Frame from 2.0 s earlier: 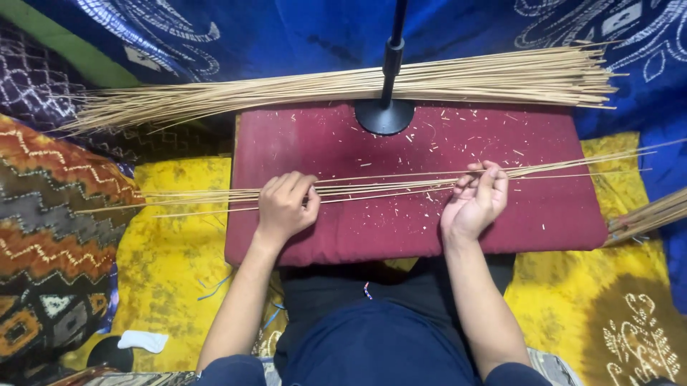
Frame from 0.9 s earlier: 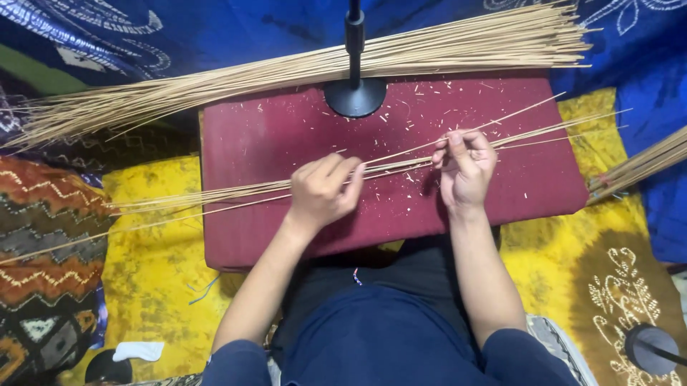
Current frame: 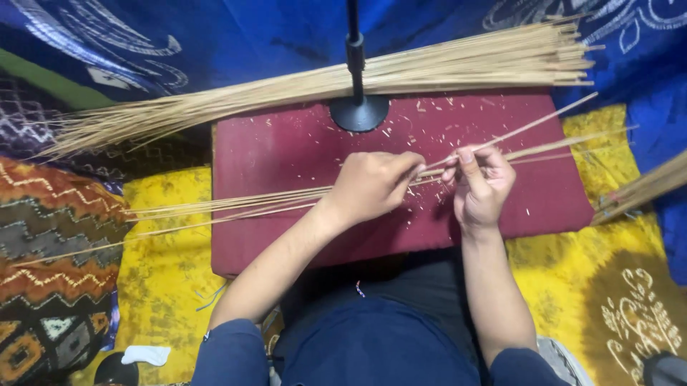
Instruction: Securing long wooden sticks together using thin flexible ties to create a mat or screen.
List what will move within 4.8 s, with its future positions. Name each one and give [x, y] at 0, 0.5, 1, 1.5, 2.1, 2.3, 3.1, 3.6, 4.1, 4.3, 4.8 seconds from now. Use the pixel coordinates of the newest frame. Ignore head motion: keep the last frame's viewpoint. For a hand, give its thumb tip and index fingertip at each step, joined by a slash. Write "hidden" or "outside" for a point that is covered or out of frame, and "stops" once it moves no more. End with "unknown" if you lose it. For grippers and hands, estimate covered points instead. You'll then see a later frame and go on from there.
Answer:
left hand: [410, 167]/[419, 163] [415, 162]/[422, 160] [404, 165]/[418, 161] [422, 166]/[423, 165] [425, 171]/[427, 167] [430, 174]/[428, 165] [426, 163]/[420, 167] [428, 165]/[428, 169] [435, 167]/[432, 168] [434, 167]/[429, 169] [431, 171]/[428, 175]

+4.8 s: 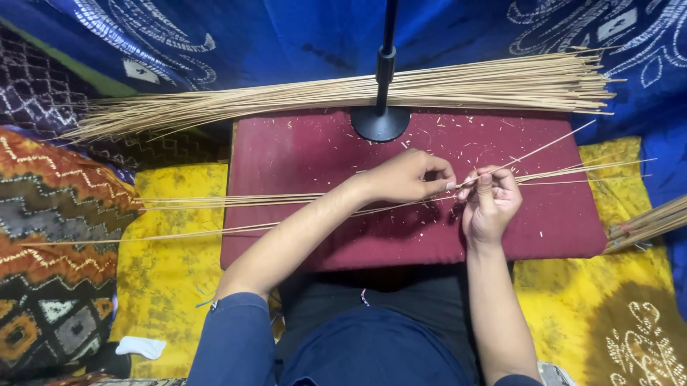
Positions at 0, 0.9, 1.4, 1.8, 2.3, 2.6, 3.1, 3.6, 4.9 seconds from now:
thin wooden stick: [319, 219] [340, 202] [338, 194] [358, 190] [378, 184] [376, 192] [388, 193] [379, 160] [437, 172]
thin wooden stick: [365, 203] [365, 193] [338, 195] [345, 192] stops
left hand: [448, 186]/[445, 190] [395, 189]/[393, 189] [324, 196]/[327, 194] [325, 193]/[326, 194] [320, 191]/[320, 192] [325, 195]/[321, 197] [316, 209]/[326, 200] [344, 164]/[344, 160] [358, 176]/[361, 172]
right hand: [488, 172]/[483, 172] [497, 166]/[495, 166] [451, 168]/[452, 170] [418, 189]/[422, 186] [474, 166]/[478, 168] [400, 195]/[397, 192] [356, 202]/[351, 198] [414, 153]/[407, 158] [383, 176]/[383, 174]

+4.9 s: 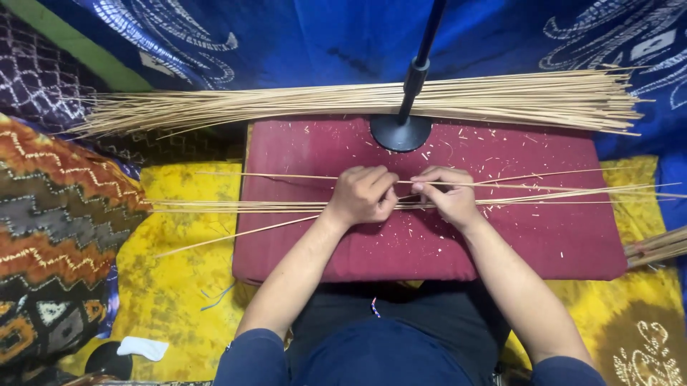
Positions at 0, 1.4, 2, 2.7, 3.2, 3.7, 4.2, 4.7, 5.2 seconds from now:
thin wooden stick: [472, 184] [511, 181] [516, 177] [511, 185] [510, 181] [509, 183] [506, 199] [505, 199] [503, 204]
left hand: [389, 185]/[393, 181] [397, 181]/[397, 177] [394, 180]/[389, 177] [396, 184]/[393, 181] [388, 183]/[392, 177] [388, 181]/[390, 180] [400, 190]/[397, 185] [391, 190]/[392, 188] [401, 193]/[392, 193]
right hand: [414, 185]/[414, 183] [417, 184]/[421, 181] [422, 183]/[436, 181] [413, 188]/[423, 185] [418, 186]/[425, 181] [424, 181]/[433, 176] [412, 195]/[415, 184] [411, 196]/[418, 191] [408, 201]/[413, 199]

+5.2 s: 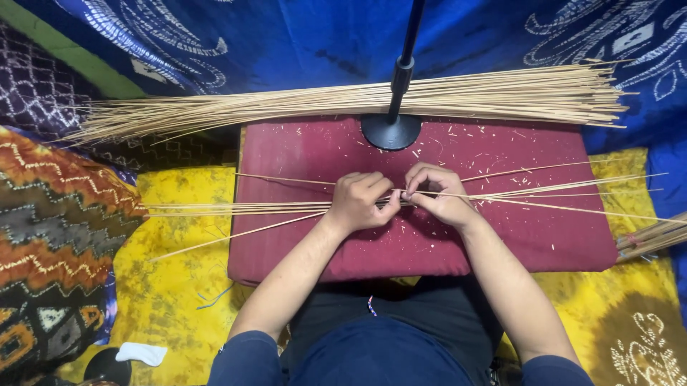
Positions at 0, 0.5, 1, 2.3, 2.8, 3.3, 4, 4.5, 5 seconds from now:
thin wooden stick: [497, 199] [499, 195] [488, 172] [438, 195] [437, 195] [442, 182] [438, 181] [442, 184] [432, 187]
left hand: [396, 191]/[387, 191] [391, 187]/[393, 184] [383, 179]/[381, 177] [384, 195]/[382, 194] [388, 193]/[384, 192] [383, 184]/[378, 182] [385, 184]/[383, 186] [389, 182]/[380, 192] [389, 179]/[385, 193]
right hand: [403, 200]/[409, 197] [406, 193]/[414, 189] [434, 174]/[449, 175] [404, 198]/[417, 195] [407, 198]/[417, 193] [413, 187]/[421, 184] [409, 186]/[421, 185] [405, 190]/[417, 189] [406, 191]/[415, 191]

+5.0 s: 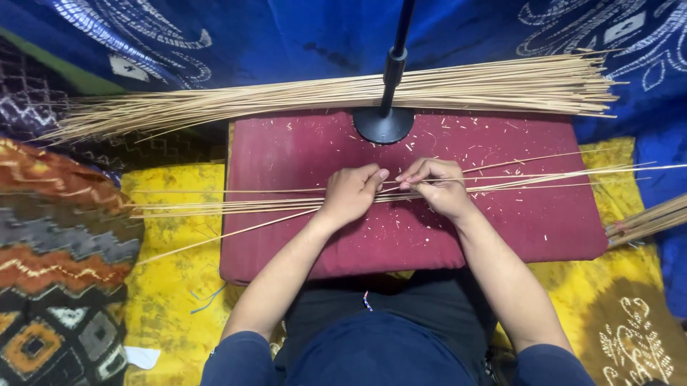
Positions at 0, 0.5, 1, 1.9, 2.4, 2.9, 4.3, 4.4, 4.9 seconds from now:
thin wooden stick: [424, 180] [421, 176] [413, 168] [406, 163] [392, 166] [387, 167] [405, 153] [406, 153] [398, 160]
left hand: [381, 173]/[378, 188] [381, 169]/[381, 181] [384, 171]/[380, 172] [378, 167]/[368, 168] [375, 167]/[374, 165] [361, 174]/[370, 169] [366, 160]/[366, 161] [366, 158]/[366, 160] [375, 164]/[368, 166]
right hand: [399, 185]/[408, 185] [399, 181]/[407, 179] [412, 167]/[426, 164] [463, 141]/[470, 147] [462, 142]/[457, 145] [483, 138]/[471, 139] [484, 137]/[474, 136] [481, 137]/[474, 135] [439, 146]/[436, 145]

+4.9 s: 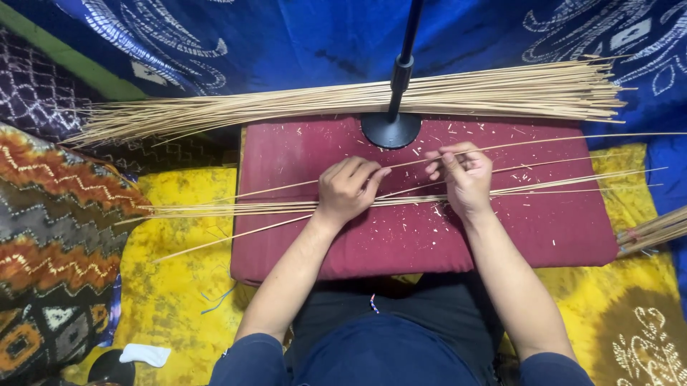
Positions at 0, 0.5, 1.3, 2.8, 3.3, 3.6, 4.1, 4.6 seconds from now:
thin wooden stick: [406, 164] [417, 157] [413, 162] [413, 160] [417, 165] [417, 173] [412, 180] [416, 181]
left hand: [383, 168]/[376, 169] [377, 166]/[375, 166] [368, 176]/[369, 175] [370, 171]/[371, 173] [376, 170]/[379, 173] [386, 176]/[391, 176] [379, 186]/[389, 187] [377, 186]/[389, 186]
right hand: [447, 151]/[444, 150] [491, 141]/[490, 139] [485, 142]/[484, 141] [489, 144]/[486, 146] [500, 144]/[496, 143] [421, 174]/[426, 171] [406, 182]/[411, 180] [410, 183]/[414, 181]

